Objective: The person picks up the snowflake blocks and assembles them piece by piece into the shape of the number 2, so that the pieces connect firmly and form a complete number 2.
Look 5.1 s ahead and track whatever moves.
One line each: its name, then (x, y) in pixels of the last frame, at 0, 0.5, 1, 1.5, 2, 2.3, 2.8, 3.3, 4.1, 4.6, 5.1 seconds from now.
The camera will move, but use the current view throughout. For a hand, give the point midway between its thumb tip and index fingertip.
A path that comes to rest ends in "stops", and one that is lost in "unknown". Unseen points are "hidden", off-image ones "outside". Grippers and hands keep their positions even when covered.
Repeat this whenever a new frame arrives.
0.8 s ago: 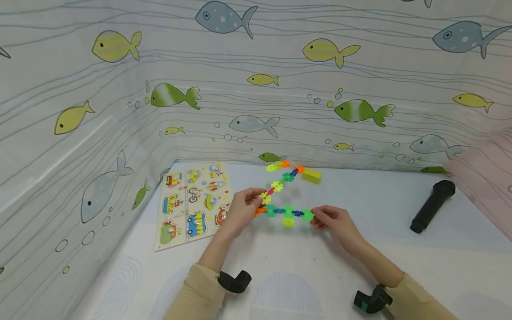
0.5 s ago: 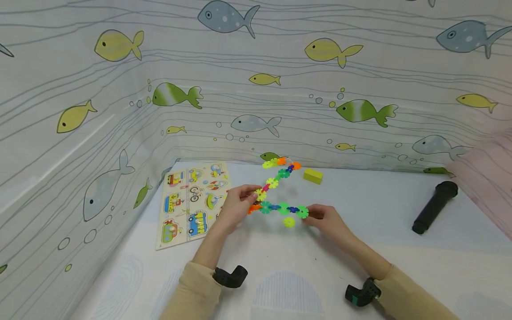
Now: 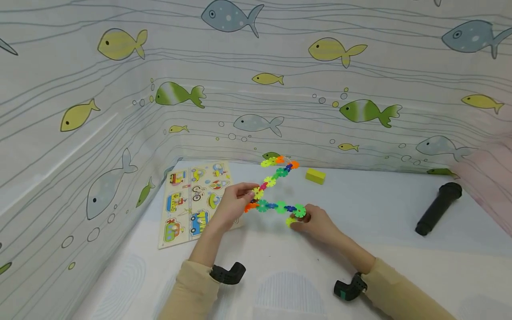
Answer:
multicolored snowflake block chain shaped like a 2: (270, 181) (274, 184) (276, 186) (279, 187) (279, 188) (279, 189) (279, 189) (283, 192) (285, 195) stops
yellow snowflake block: (291, 222) (300, 228) (312, 227) (320, 220) (319, 218) (319, 219) (319, 219) (321, 218) (323, 219) stops
left hand: (252, 190) (255, 192) (257, 194) (261, 196) (261, 198) (261, 197) (262, 198) (265, 201) (269, 203) stops
right hand: (291, 224) (298, 228) (308, 229) (316, 224) (315, 221) (315, 222) (314, 224) (314, 225) (317, 225) (317, 222) (319, 221)

